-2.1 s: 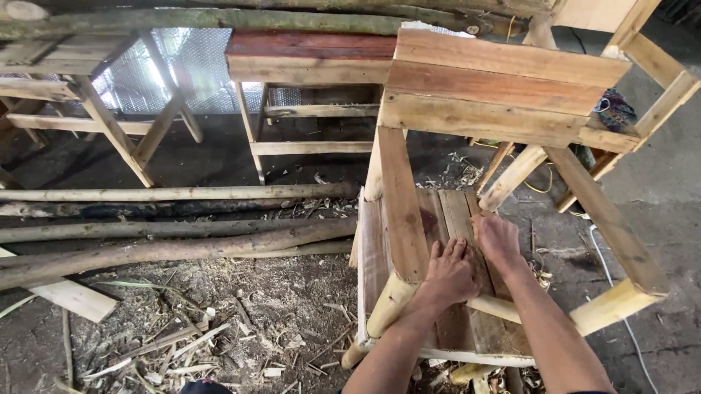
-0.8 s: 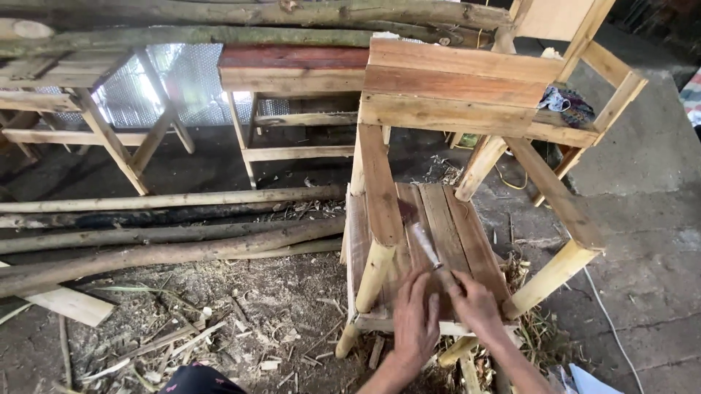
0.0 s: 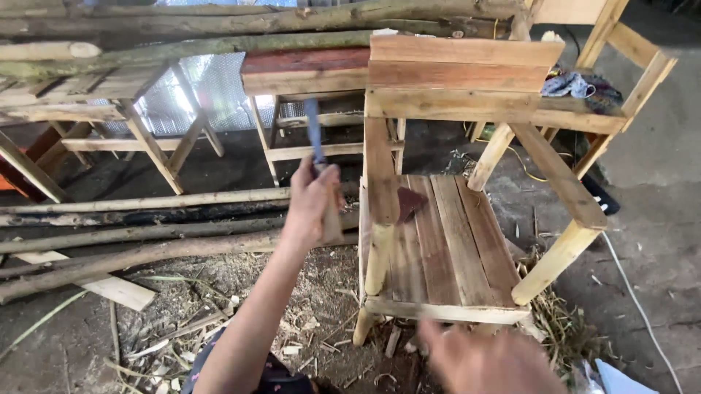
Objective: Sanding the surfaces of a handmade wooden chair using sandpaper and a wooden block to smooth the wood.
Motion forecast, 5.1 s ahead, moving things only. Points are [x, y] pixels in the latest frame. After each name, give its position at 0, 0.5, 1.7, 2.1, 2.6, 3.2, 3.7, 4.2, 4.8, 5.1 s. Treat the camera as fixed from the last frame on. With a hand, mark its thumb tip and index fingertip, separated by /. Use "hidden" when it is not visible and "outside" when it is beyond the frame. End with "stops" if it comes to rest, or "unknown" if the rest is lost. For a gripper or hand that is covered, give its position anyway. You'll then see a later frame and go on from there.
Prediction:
wood-handled chisel: [321, 166] [318, 175] [363, 169] [363, 167] [367, 168] [364, 165] stops
dark red sandpaper: [410, 204] [410, 204] [470, 262] [466, 258] [478, 236] hidden hidden [470, 229] [490, 226] hidden
left hand: [333, 167]/[326, 147] [333, 169]/[323, 162] [388, 165]/[353, 150] [394, 165]/[353, 150] [393, 166]/[357, 153] [391, 163]/[359, 147] stops
right hand: [467, 352]/[432, 296] outside/[395, 392] [458, 270]/[469, 251] [468, 268]/[458, 248] [484, 250]/[487, 227] [493, 220]/[494, 219] [486, 214]/[477, 195] [478, 235]/[457, 217] [483, 231]/[488, 218] [444, 239]/[445, 226]

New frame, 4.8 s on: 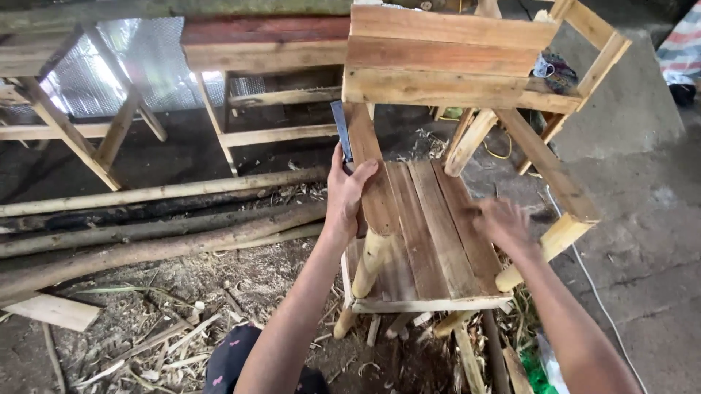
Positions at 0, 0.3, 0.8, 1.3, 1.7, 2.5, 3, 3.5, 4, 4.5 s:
dark red sandpaper: [473, 213] hidden hidden hidden [412, 230] [406, 263] [412, 256] [406, 252] [418, 252] [415, 247]
left hand: [380, 161]/[346, 141] [380, 163]/[344, 142] [364, 166]/[337, 143] [361, 170]/[335, 146] [372, 161]/[336, 143] stops
right hand: [467, 220]/[471, 205] [434, 233]/[431, 217] [430, 247]/[430, 222] [443, 276]/[413, 261] [424, 247]/[407, 218] [405, 263]/[407, 237] [396, 256]/[421, 233] [397, 254]/[406, 218] [417, 262]/[414, 224] [408, 261]/[421, 238]

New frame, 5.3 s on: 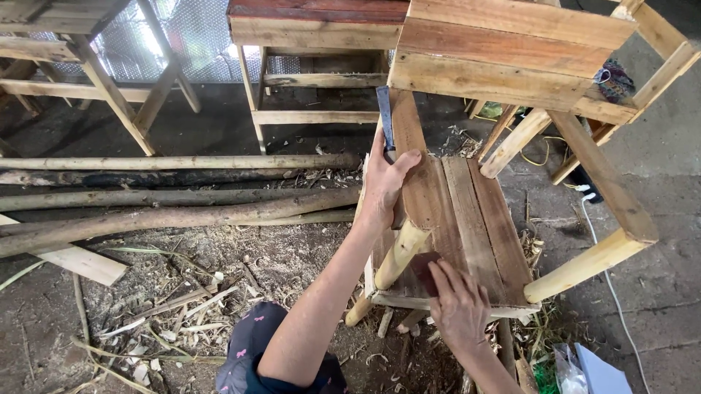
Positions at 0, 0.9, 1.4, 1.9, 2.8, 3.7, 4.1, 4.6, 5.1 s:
wood-handled chisel: [390, 149] [391, 149] [388, 149] [389, 146] [393, 145] [394, 143] [392, 143] [396, 148] [337, 194]
dark red sandpaper: [430, 273] [419, 263] hidden hidden hidden [456, 216] [479, 259] [469, 228] [483, 256]
left hand: [416, 158]/[392, 119] [418, 158]/[391, 119] [426, 151]/[388, 124] [425, 148]/[386, 123] [425, 149]/[389, 124] [419, 151]/[394, 125] [417, 151]/[394, 122] [431, 151]/[391, 125] [346, 174]/[343, 180]
right hand: [433, 287]/[435, 262] [435, 278]/[423, 248] [426, 234]/[425, 223] [412, 218]/[418, 203] [421, 190]/[427, 204] [466, 218]/[461, 215] [496, 277]/[477, 250] [489, 245]/[469, 232] [500, 276]/[485, 249]

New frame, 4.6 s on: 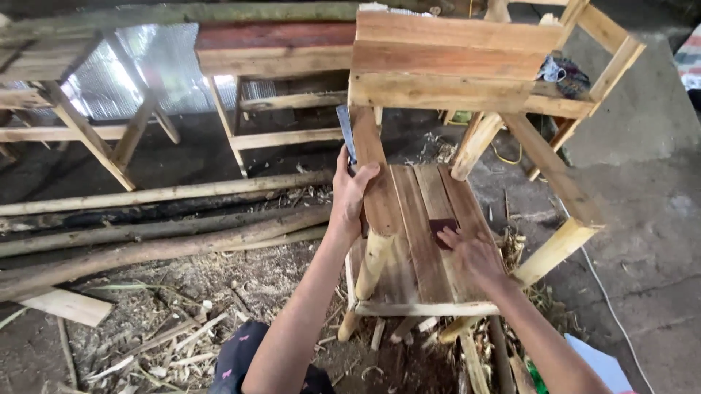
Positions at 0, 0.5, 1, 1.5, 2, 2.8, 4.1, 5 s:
wood-handled chisel: [353, 163] [302, 210] [214, 255] [219, 214] [279, 211] [290, 203] [324, 198] [348, 181]
dark red sandpaper: [444, 232] [454, 258] [399, 263] [405, 272] [420, 268] [381, 289] [428, 261] [425, 240]
left hand: [381, 163]/[349, 142] [309, 190]/[307, 196] [218, 234]/[218, 230] [236, 211]/[230, 210] [295, 214]/[288, 210] [312, 197]/[306, 188] [338, 187]/[334, 193] [382, 174]/[367, 175]
right hand: [464, 247]/[444, 236] [472, 275]/[455, 250] [420, 273]/[391, 259] [425, 288]/[396, 276] [449, 277]/[418, 255] [388, 300]/[374, 288] [453, 279]/[427, 250] [433, 246]/[423, 236]

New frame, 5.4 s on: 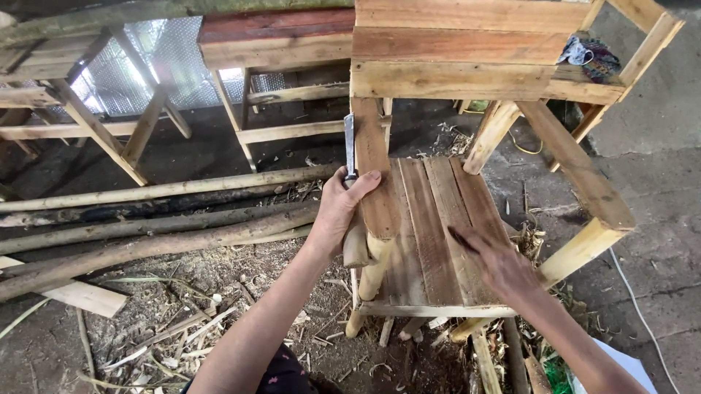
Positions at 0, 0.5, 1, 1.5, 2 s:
dark red sandpaper: [463, 240] [457, 243] [462, 246] [485, 256] [491, 255]
right hand: [467, 245]/[446, 228] [468, 252]/[443, 236] [472, 256]/[443, 234] [481, 268]/[479, 245] [474, 274]/[485, 256]

